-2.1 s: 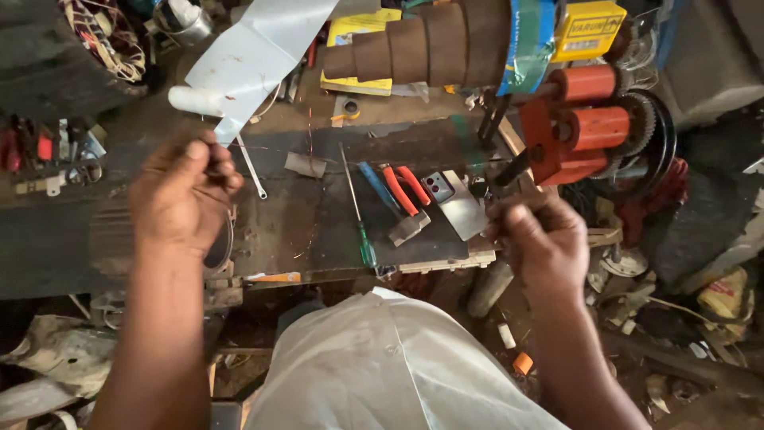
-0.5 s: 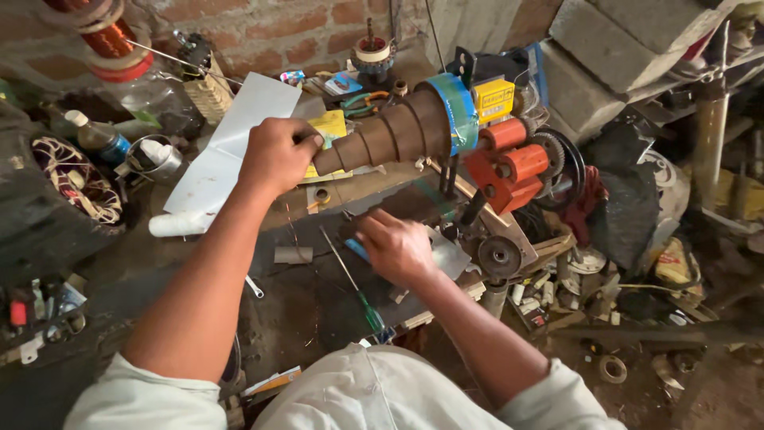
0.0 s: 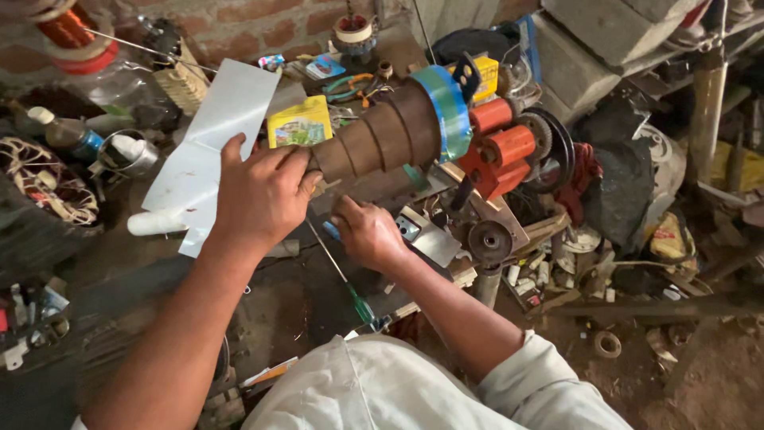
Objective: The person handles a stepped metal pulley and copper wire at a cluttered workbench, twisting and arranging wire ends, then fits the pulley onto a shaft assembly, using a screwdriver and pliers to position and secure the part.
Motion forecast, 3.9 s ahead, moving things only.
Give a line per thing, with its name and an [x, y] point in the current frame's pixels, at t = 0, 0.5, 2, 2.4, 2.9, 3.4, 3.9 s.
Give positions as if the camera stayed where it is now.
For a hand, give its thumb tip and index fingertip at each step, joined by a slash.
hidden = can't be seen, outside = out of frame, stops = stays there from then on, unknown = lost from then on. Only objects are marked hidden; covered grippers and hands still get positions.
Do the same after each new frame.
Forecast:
stepped cone former with blue and green tape: [388, 131] [373, 112] stops
stepped cone former with green tape: [376, 188] [396, 199] [376, 199] stops
thin copper wire piece: [320, 191] [307, 185] [334, 289] [296, 289] hidden hidden hidden
left hand: [316, 176]/[303, 156] [306, 153]/[295, 139] [323, 309]/[318, 303] [286, 297]/[281, 297] [277, 280]/[273, 287] [272, 296]/[263, 285] [310, 306]/[300, 289]
right hand: [334, 218]/[339, 212] [329, 207]/[337, 204] [355, 267]/[349, 268] [386, 270]/[382, 263] [416, 280]/[413, 276] [416, 306]/[430, 293] [482, 274]/[499, 245]

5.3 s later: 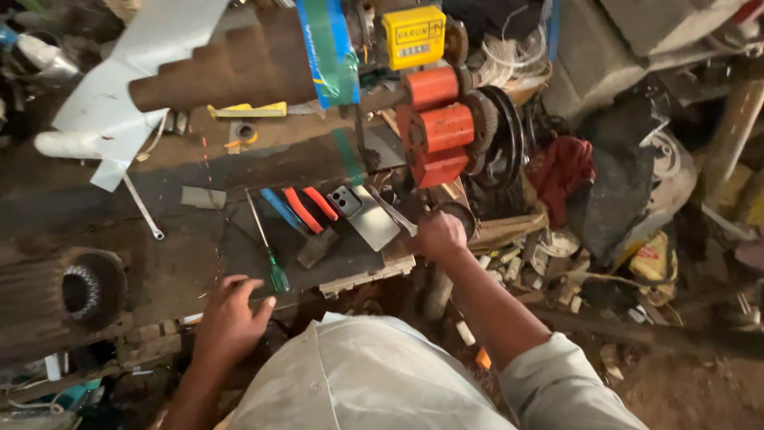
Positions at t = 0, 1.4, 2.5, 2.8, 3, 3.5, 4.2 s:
stepped cone former with blue and green tape: [251, 66] [247, 42] stops
stepped cone former with green tape: [281, 165] [304, 200] [303, 202] [304, 198] [301, 205] [295, 188] [290, 178]
open-ended steel wrench: [396, 215] [435, 218] [407, 216] [411, 222] [414, 232] [406, 203] [398, 202]
left hand: [271, 299]/[258, 281] [330, 188]/[353, 191] [346, 192]/[364, 193] [352, 199]/[366, 198] [359, 211]/[372, 207] [346, 182]/[371, 185] [336, 172]/[367, 170]
right hand: [407, 241]/[422, 224] [461, 247]/[456, 225] [423, 266]/[425, 228] [425, 276]/[429, 255] [408, 265]/[416, 264] [402, 225]/[410, 225] [390, 216]/[393, 219]

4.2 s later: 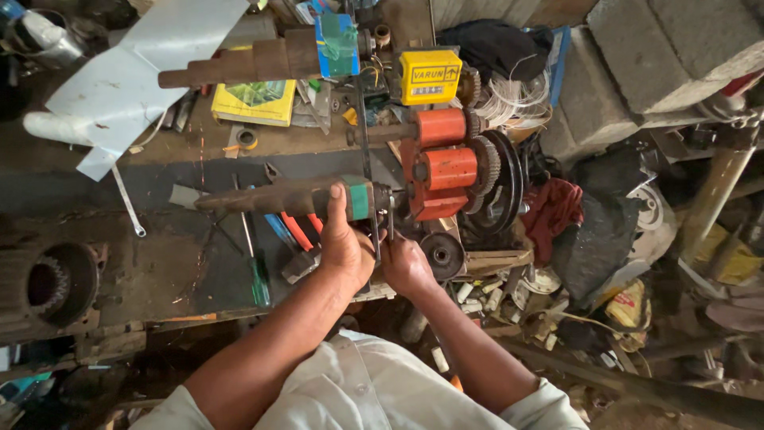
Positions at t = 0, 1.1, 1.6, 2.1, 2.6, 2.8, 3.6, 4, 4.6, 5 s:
stepped cone former with blue and green tape: [265, 60] [264, 60] [260, 61] [262, 61] [275, 66] [290, 67] [204, 173] stops
open-ended steel wrench: [390, 223] [392, 230] [402, 245] [408, 226] [413, 262] [413, 246] [386, 247] stops
left hand: [333, 190]/[365, 190] [333, 195]/[358, 191] [335, 193]/[360, 192] [347, 196]/[370, 193] [348, 186]/[364, 188] [364, 203]/[364, 211] [298, 264]/[292, 253] [180, 231]/[171, 233] [198, 199]/[194, 194] [154, 181]/[152, 186]
right hand: [381, 237]/[384, 240] [384, 259]/[396, 267] [392, 292]/[395, 263] [412, 238]/[417, 228] [414, 269]/[415, 259] [415, 264]/[415, 248] [428, 260]/[423, 246] [378, 289]/[379, 248] [345, 340]/[357, 312] [221, 284]/[226, 238]

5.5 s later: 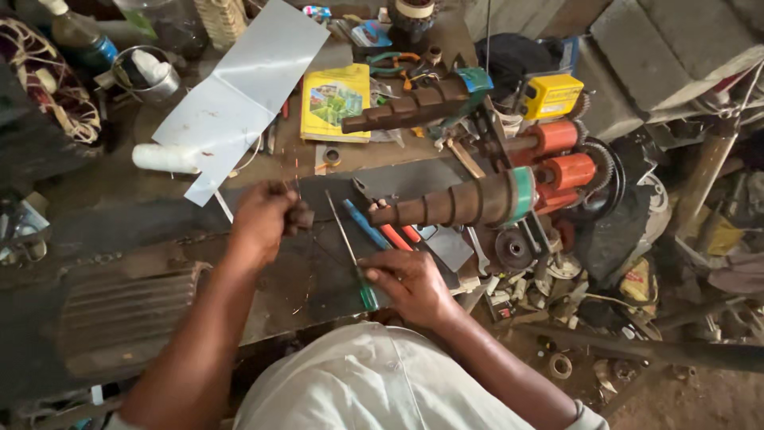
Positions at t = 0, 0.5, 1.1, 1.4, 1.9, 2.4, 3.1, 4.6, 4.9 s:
stepped cone former with blue and green tape: [456, 203] [456, 203] [463, 125] [471, 133] [492, 168] [485, 136] [475, 130] [459, 168] [459, 168]
stepped cone former with green tape: [420, 105] [420, 105] [447, 192] [439, 192] [435, 200] [427, 184] [423, 186] [412, 134] [412, 134]
thin copper wire piece: [316, 236] [337, 148] [350, 155] [349, 154] [366, 183] [349, 158] [345, 148] hidden hidden
left hand: [294, 191]/[294, 191] [338, 112]/[337, 107] [351, 119]/[350, 116] [361, 130]/[357, 123] [376, 188]/[359, 175] [354, 148]/[346, 137] [341, 146]/[345, 128] [239, 212]/[238, 216] [262, 228]/[255, 213]
right hand: [371, 274]/[365, 264] [393, 249]/[391, 234] [362, 188]/[364, 180] [360, 179]/[359, 173] [358, 192]/[368, 207] [350, 181]/[349, 173] [348, 164]/[345, 160] [421, 290]/[418, 280] [451, 281]/[453, 273]

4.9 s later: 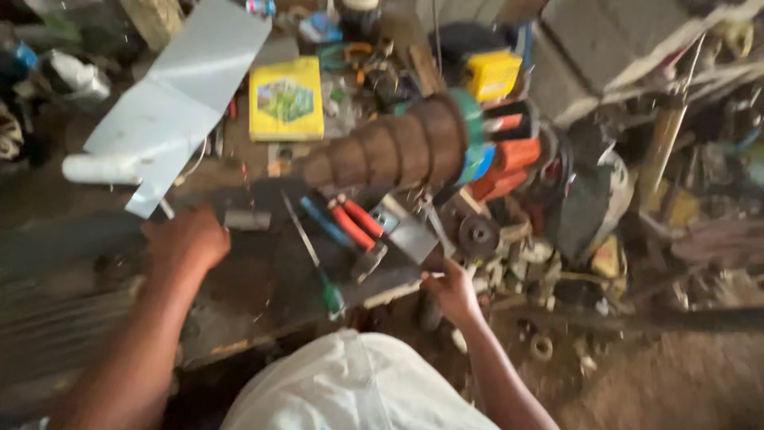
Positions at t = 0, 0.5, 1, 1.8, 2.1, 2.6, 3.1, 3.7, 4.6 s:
stepped cone former with blue and green tape: [394, 153] [392, 129] [383, 105] [439, 193] [422, 194] [412, 198] [442, 204] [571, 130] [423, 78]
stepped cone former with green tape: [370, 122] [335, 185] [327, 195] [310, 92] [312, 93] [309, 87] [299, 95] [315, 135] [336, 186]
open-ended steel wrench: [437, 227] [424, 219] [422, 220] [492, 225] [529, 187] [528, 177] [476, 223] [414, 254] [430, 199]
left hand: [220, 236]/[212, 221] [311, 216]/[283, 166] [315, 231]/[276, 189] [341, 234]/[358, 213] [363, 226]/[375, 212] [374, 225]/[369, 209] [359, 223]/[348, 212] [320, 155]/[350, 153] [385, 210]/[351, 168]
right hand: [422, 274]/[424, 265] [421, 254]/[424, 236] [420, 243]/[423, 237] [490, 239]/[486, 215] [513, 205]/[514, 193] [482, 184]/[488, 174] [454, 265]/[455, 246] [372, 283]/[374, 268] [405, 213]/[404, 210]

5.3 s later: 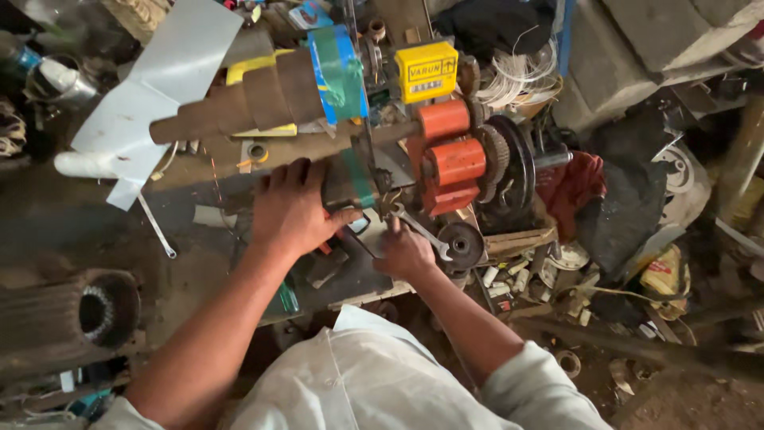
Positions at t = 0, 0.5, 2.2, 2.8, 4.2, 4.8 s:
stepped cone former with blue and green tape: [269, 93] [266, 113] [307, 211] [310, 226] [288, 131] [304, 127]
stepped cone former with green tape: [325, 183] [323, 183] [272, 92] [268, 87] hidden hidden
open-ended steel wrench: [420, 233] [420, 233] [420, 233] [410, 221] [414, 233] [414, 233]
left hand: [357, 217]/[320, 161] [347, 221]/[318, 165] [339, 261]/[325, 240] [306, 216]/[322, 206] [247, 133]/[264, 109] [267, 135]/[277, 106]
right hand: [377, 262]/[393, 221] [377, 198]/[381, 177] unknown

